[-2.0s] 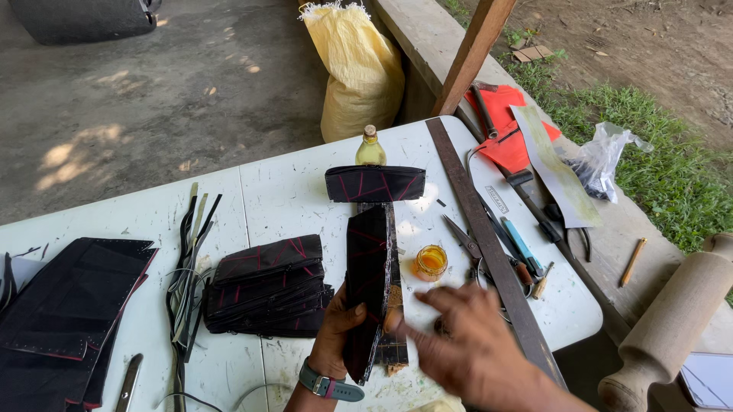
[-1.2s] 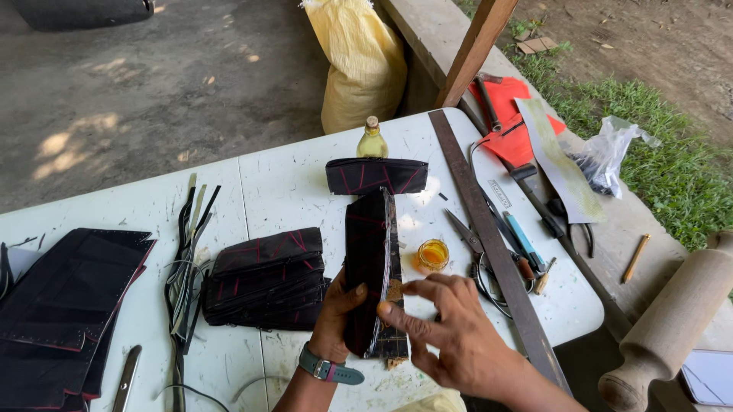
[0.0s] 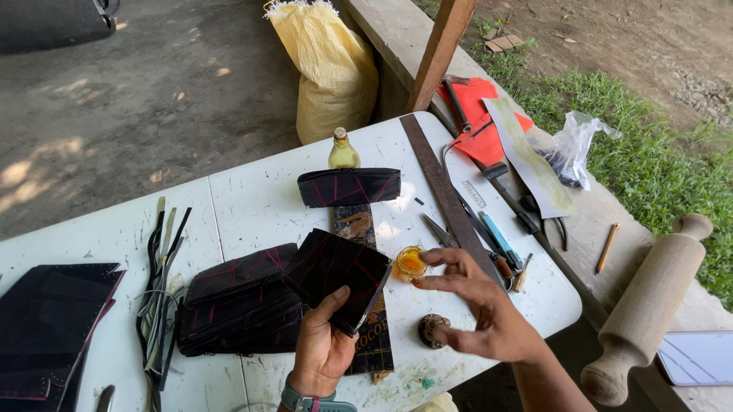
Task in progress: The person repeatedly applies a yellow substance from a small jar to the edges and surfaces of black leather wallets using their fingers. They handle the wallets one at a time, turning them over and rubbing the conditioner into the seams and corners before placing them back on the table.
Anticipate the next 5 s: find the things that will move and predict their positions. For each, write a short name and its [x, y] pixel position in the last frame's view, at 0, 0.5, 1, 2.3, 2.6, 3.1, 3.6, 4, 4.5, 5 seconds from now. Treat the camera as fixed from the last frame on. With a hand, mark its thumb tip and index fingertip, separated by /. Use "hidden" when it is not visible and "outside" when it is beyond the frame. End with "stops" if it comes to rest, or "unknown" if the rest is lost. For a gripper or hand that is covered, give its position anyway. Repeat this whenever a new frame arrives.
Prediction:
black leather wallet with red stitching: [339, 278] [342, 281] [342, 277] [294, 387] [293, 390] [281, 388] [276, 379] [330, 343] [361, 350] [366, 350]
left hand: [338, 290]/[348, 282] [343, 292]/[351, 286] [348, 287]/[353, 278] [282, 377]/[301, 378] [285, 388]/[306, 386] [273, 374]/[290, 375] [261, 378]/[288, 368] [324, 365]/[335, 353] [366, 389]/[364, 384] [374, 394]/[372, 389]
right hand: [432, 340]/[412, 292] [411, 347]/[388, 299] [402, 358]/[372, 335] [431, 380]/[398, 332] [416, 377]/[390, 325] outside/[402, 381] [421, 409]/[397, 382] [423, 289]/[418, 273] [422, 323]/[398, 277] [408, 332]/[375, 274]

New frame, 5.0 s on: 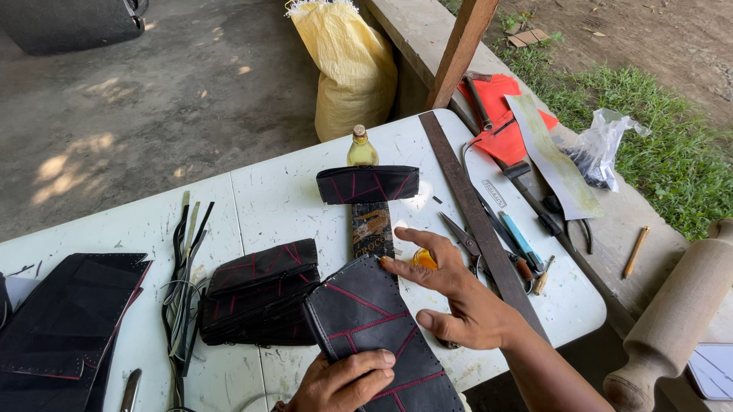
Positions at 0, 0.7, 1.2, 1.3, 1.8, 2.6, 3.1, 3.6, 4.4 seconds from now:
black leather wallet with red stitching: [378, 341] [340, 318] [364, 334] [365, 334] [384, 342] [351, 322] [321, 302] [337, 306] [346, 309]
left hand: [385, 384]/[383, 379] [364, 367]/[344, 326] [369, 381]/[369, 358] [369, 379]/[372, 358] [394, 382]/[399, 372] [381, 376]/[365, 335] [366, 349]/[333, 309] [356, 347]/[358, 334] [366, 353]/[360, 329]
right hand: [418, 322]/[386, 265] [433, 355]/[411, 312] [419, 286]/[430, 265] [422, 284]/[429, 262] [455, 306]/[408, 268] [425, 344]/[396, 297] [432, 349]/[408, 303] [450, 277]/[441, 260] [424, 295]/[412, 257]

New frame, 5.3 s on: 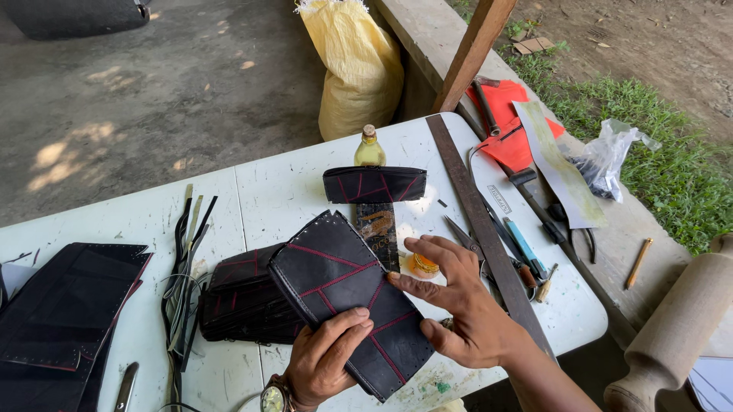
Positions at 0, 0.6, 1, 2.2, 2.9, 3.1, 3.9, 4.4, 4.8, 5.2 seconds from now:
black leather wallet with red stitching: [350, 303] [346, 310] [333, 299] [322, 283] [317, 282] [320, 280] [345, 310] [324, 298] [318, 281] [310, 262]
left hand: [376, 350]/[365, 321] [341, 326]/[352, 310] [361, 357]/[361, 330] [372, 341]/[354, 313] [370, 335]/[351, 307] [374, 330]/[352, 302] [367, 368]/[350, 338] [354, 358]/[342, 331] [351, 333]/[344, 312] [363, 307]/[344, 283]
right hand: [424, 329]/[395, 280] [439, 283]/[435, 253] [423, 282]/[432, 264] [462, 369]/[435, 330] [435, 362]/[416, 319] [418, 370]/[409, 311] [442, 365]/[413, 332] [439, 343]/[427, 328] [441, 277]/[435, 258] [432, 321]/[423, 274]

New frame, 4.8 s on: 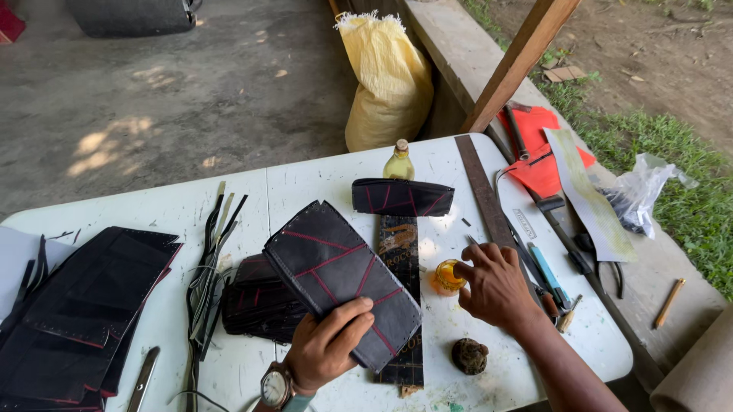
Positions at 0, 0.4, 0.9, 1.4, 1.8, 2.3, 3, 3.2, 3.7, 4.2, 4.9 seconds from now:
black leather wallet with red stitching: [342, 284] [337, 264] [343, 265] [345, 261] [347, 265] [355, 328] [384, 376] [382, 378] [378, 375] [370, 368] [370, 353]
left hand: [372, 338]/[367, 316] [385, 313]/[369, 288] [392, 313]/[372, 287] [393, 308]/[373, 280] [391, 310]/[377, 276] [344, 329]/[333, 309] [400, 349]/[420, 321] [402, 351]/[419, 323] [397, 342]/[412, 311] [383, 330]/[395, 314] [376, 321]/[382, 307]
right hand: [462, 290]/[457, 270] [453, 333]/[447, 285] [432, 366]/[412, 316] [425, 367]/[402, 324] [434, 355]/[422, 330] [457, 294]/[461, 269] [464, 343]/[435, 315] [457, 342]/[431, 308] [454, 347]/[433, 313] [460, 352]/[439, 316] [448, 292]/[453, 272]

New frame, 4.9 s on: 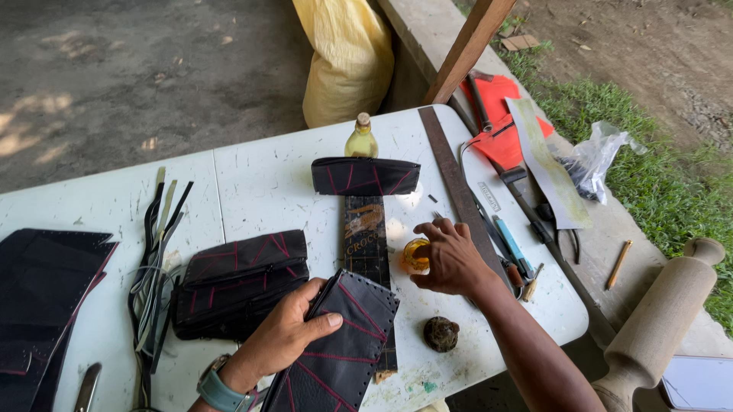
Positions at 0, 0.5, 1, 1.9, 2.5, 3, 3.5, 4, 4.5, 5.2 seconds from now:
black leather wallet with red stitching: [336, 349] [350, 357] [342, 357] [345, 347] [346, 328] [353, 327] [361, 338] [356, 330] [338, 307] [309, 279]
left hand: [341, 315]/[347, 299] [360, 324]/[369, 306] [349, 320]/[356, 301] [339, 312]/[343, 285] [345, 349]/[345, 311] [349, 338]/[347, 299] [355, 356]/[362, 320] [349, 343]/[352, 299] [335, 322]/[339, 285] [317, 301]/[311, 272]
right hand: [414, 278]/[418, 257] [443, 324]/[409, 297] [432, 324]/[412, 297] [420, 334]/[393, 299] [421, 284]/[420, 251] [441, 302]/[438, 275] [448, 334]/[415, 285] [440, 363]/[406, 316] [438, 391]/[405, 360] [438, 306]/[436, 281]

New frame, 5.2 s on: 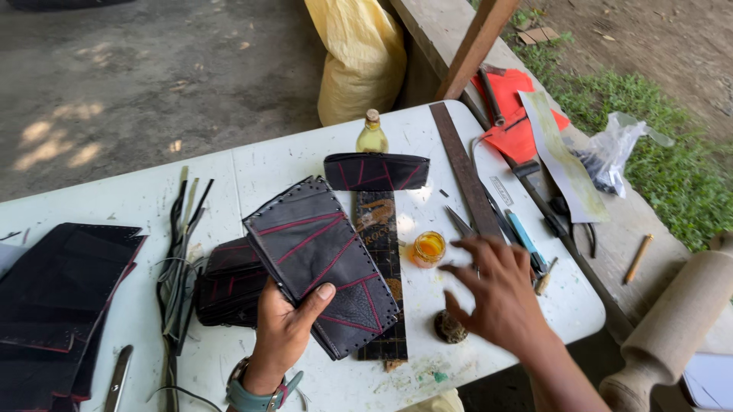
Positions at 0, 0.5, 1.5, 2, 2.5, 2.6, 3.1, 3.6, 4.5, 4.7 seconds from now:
black leather wallet with red stitching: [321, 267] [327, 266] [315, 250] [309, 246] [318, 239] [320, 239] [319, 236] [323, 231] [336, 231] [343, 236]
left hand: [329, 287]/[323, 260] [331, 283]/[322, 252] [327, 270]/[317, 249] [322, 267]/[312, 250] [333, 261]/[317, 238] [335, 263]/[319, 240] [334, 260]/[317, 237] [339, 253]/[322, 232] [335, 238]/[329, 215] [340, 244]/[337, 222]
right hand: [448, 294]/[445, 269] [444, 260]/[436, 249] [445, 296]/[418, 271] [421, 270]/[434, 249] [434, 327]/[415, 275] [432, 323]/[412, 270] [411, 342]/[393, 290] [419, 339]/[386, 307] [409, 328]/[381, 306] [417, 303]/[386, 277]

